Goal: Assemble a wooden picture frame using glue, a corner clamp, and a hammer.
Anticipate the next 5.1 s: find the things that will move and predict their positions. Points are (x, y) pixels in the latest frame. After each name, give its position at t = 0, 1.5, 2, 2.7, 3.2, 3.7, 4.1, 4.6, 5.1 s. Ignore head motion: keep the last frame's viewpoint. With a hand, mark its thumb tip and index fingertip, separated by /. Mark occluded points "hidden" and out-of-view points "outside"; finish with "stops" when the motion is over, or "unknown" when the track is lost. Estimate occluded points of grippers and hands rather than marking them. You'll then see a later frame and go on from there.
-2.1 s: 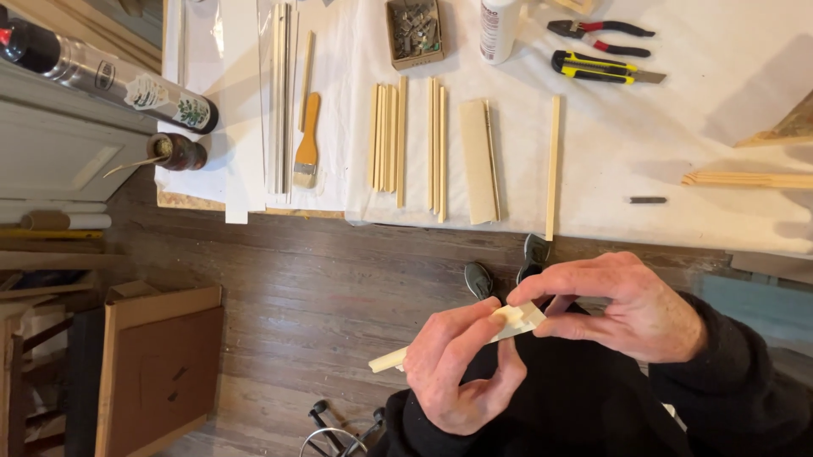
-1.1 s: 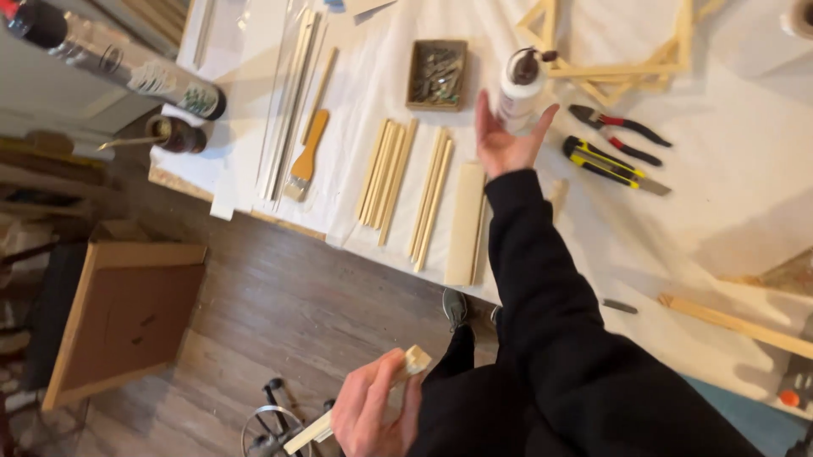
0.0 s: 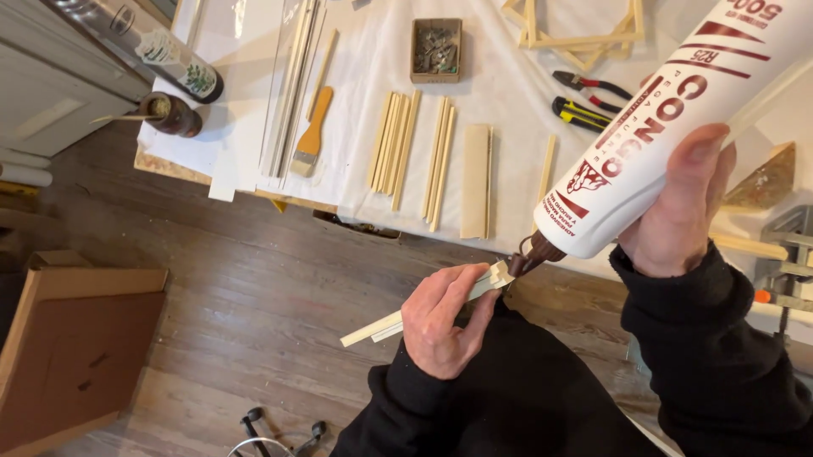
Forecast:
white glue bottle: (667, 127) (641, 152) (636, 147) (639, 122) (532, 72) (510, 60) stops
longer thin wooden frame strip: (422, 308) (415, 314) (415, 312) (420, 315) (372, 375) (373, 358) (430, 316) (458, 324) (456, 337)
shorter thin wooden frame strip: (441, 308) (435, 314) (436, 313) (440, 317) (392, 371) (393, 355) (448, 320) (479, 329) (478, 343)
left hand: (492, 292)/(482, 263) (491, 295)/(480, 266) (493, 295)/(483, 264) (494, 296)/(485, 268) (437, 333)/(419, 309) (439, 327)/(420, 303) (504, 308)/(494, 274) (534, 321)/(528, 286) (540, 333)/(533, 299)
right hand: (712, 152)/(649, 131) (693, 157)/(666, 119) (669, 157)/(664, 110) (665, 139)/(696, 94) (512, 88)/(506, 81) (468, 154)/(454, 146) (561, 299)/(529, 282) (590, 306)/(560, 289) (593, 313)/(563, 296)

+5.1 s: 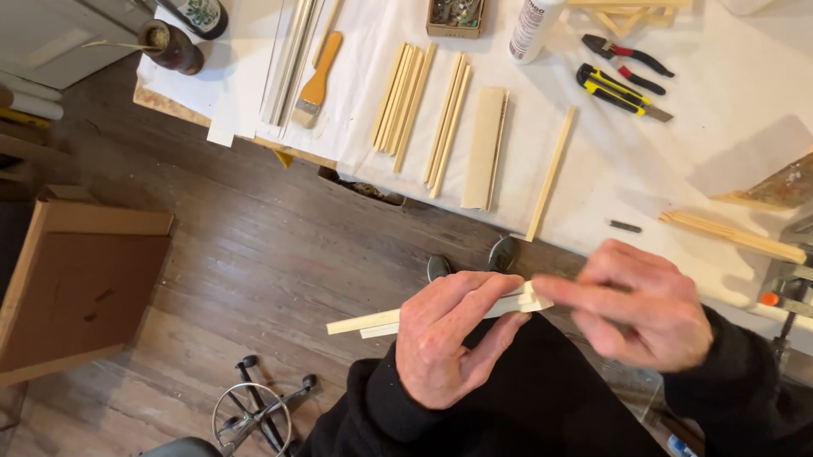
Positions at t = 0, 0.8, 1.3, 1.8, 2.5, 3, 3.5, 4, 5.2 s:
longer thin wooden frame strip: (429, 310) (409, 312) (406, 305) (408, 284) (773, 346) outside outside outside outside
shorter thin wooden frame strip: (451, 317) (432, 317) (427, 313) (437, 296) (771, 390) (759, 250) (738, 261) (745, 254) (745, 254)
paint-stained triangular plate: (781, 185) (781, 185) (781, 185) (781, 185) (781, 185) (781, 185) (781, 185) (781, 185) outside
left hand: (518, 314)/(513, 277) (499, 298)/(489, 265) (491, 301)/(481, 266) (508, 324)/(522, 292) (734, 418)/(805, 436) (735, 265)/(772, 253) (759, 293)/(746, 264) (729, 236)/(726, 226) (757, 252)/(739, 232)
right hand: (583, 298)/(551, 277) (546, 327)/(525, 298) (571, 310)/(551, 279) (608, 298)/(610, 246) (761, 353)/(750, 273) outside outside outside outside

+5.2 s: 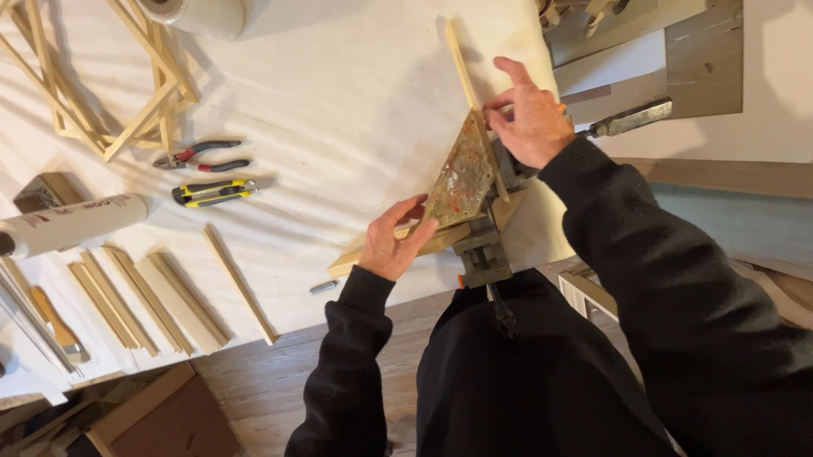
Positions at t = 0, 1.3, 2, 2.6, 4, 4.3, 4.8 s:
paint-stained triangular plate: (464, 178) (465, 179) (462, 178) (464, 177) (466, 188) stops
left hand: (432, 223)/(422, 199) (420, 261)/(411, 218) (455, 225)/(436, 190) (446, 227)/(431, 186) (398, 259)/(408, 228) (400, 262)/(408, 233) (398, 269)/(401, 239)
right hand: (493, 116)/(503, 62) (512, 162)/(502, 127) (524, 189)/(501, 155) (485, 119)/(491, 65) (497, 203)/(433, 136) (496, 209)/(427, 149) (502, 208)/(445, 142)

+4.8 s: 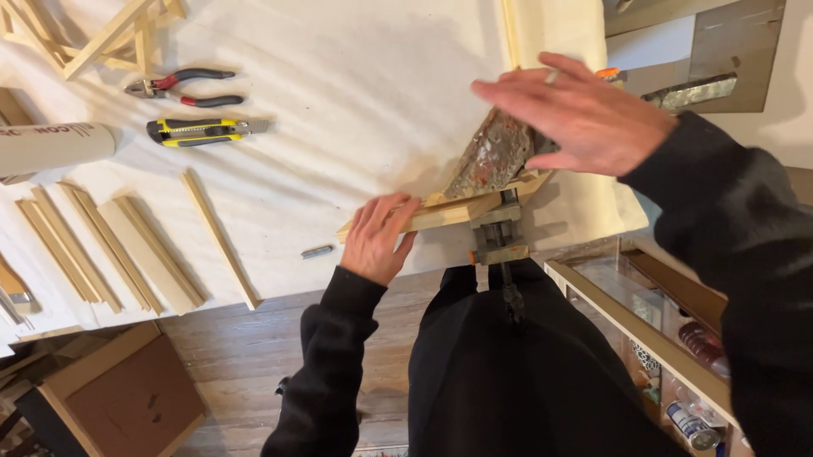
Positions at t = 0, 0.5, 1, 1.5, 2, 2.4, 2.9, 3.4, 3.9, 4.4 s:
longer thin wooden frame strip: (516, 63) (516, 63) (516, 63) (516, 63) (516, 63) (516, 63) (516, 63) (516, 63) (502, 47) (497, 57)
gray metal corner clamp: (514, 188) (514, 188) (514, 188) (525, 177) (524, 180) (525, 174) (527, 172) (535, 148) stops
thick mitered wooden block: (426, 217) (448, 207) (468, 208) (472, 210) (470, 214) (470, 211) (474, 211) (471, 208) (472, 202) (474, 199)
left hand: (409, 234)/(417, 201) (432, 228)/(448, 209) (473, 227)/(486, 210) (490, 223)/(489, 215) (489, 223)/(487, 213) (490, 222)/(487, 211) (494, 221)/(490, 211) (516, 215)/(525, 199) (517, 199)/(528, 160) (521, 196)/(531, 154)
right hand: (535, 175)/(485, 90) (591, 234)/(607, 208) (503, 323)/(524, 302) (522, 305)/(501, 309) (520, 309)/(503, 309) (517, 308)/(494, 310) (531, 304)/(497, 305) (582, 227)/(582, 209) (505, 23)/outside (502, 24)/outside

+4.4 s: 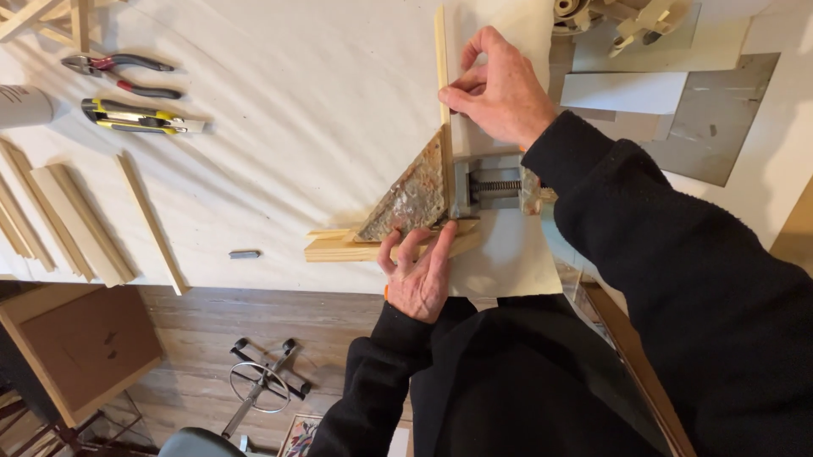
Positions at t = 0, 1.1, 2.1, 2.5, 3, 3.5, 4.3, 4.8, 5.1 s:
longer thin wooden frame strip: (446, 114) (423, 123) stops
shorter thin wooden frame strip: (376, 235) (374, 242) (375, 244) (375, 238) (371, 244) (360, 254) (382, 236) (386, 230) (386, 226)
gray metal corner clamp: (473, 201) (474, 200) (469, 204) (469, 198) (467, 202) (428, 230) (454, 210) (444, 206) (444, 206)
thick mitered wooden block: (394, 250) (396, 246) (394, 247) (393, 240) (392, 244) (393, 249) (411, 237) (406, 228) (401, 235)
left hand: (441, 254)/(449, 221) (443, 257)/(448, 225) (443, 260)/(447, 226) (440, 260)/(443, 228) (438, 258)/(444, 229) (349, 264)/(333, 242) (363, 235)/(365, 229) (342, 238)/(368, 212) (326, 235)/(352, 214)
right hand: (447, 90)/(468, 67) (610, 189)/(608, 166) (595, 193)/(593, 171) (588, 187)/(580, 172) (568, 197)/(581, 172) (497, 315)/(490, 300) (425, 334)/(434, 329) (395, 304)/(459, 288) (384, 270)/(449, 236)

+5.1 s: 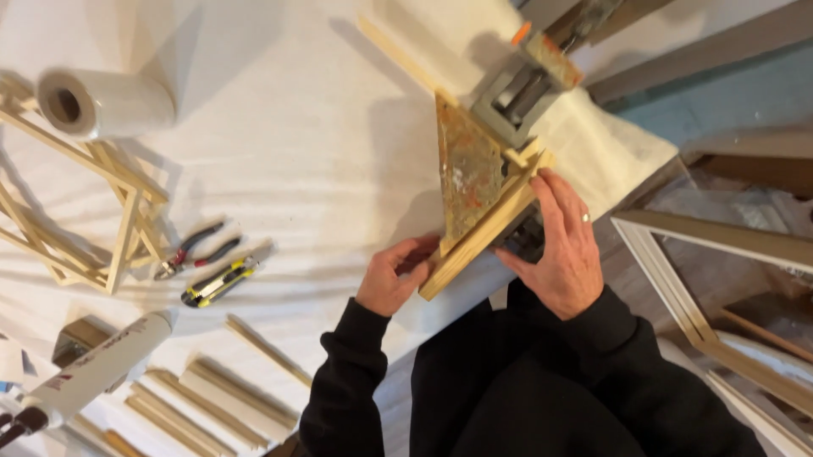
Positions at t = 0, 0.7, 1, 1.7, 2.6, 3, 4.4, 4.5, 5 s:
shorter thin wooden frame strip: (471, 221) (467, 226) (466, 222) (466, 220) (465, 222) (472, 223) (464, 225) (467, 222) (485, 233)
gray metal corner clamp: (514, 155) (514, 155) (514, 155) (514, 155) (514, 155) (514, 155) (498, 169) (502, 167) (538, 181)
thick mitered wooden block: (486, 225) (472, 239) (470, 237) (470, 235) (471, 237) (470, 246) stops
left hand: (427, 264)/(436, 233) (423, 262)/(431, 241) (425, 260)/(432, 239) (426, 260)/(431, 236) (423, 262)/(426, 240) (425, 265)/(430, 240) (417, 267)/(423, 241) (416, 265)/(423, 239) (569, 333)/(555, 317)
right hand: (500, 252)/(537, 175) (500, 248)/(513, 192) (500, 247)/(512, 193) (499, 247)/(511, 193) (502, 251)/(516, 198) (581, 303)/(604, 265) (593, 291)/(575, 308) (593, 288)/(578, 314) (647, 88)/(639, 23)

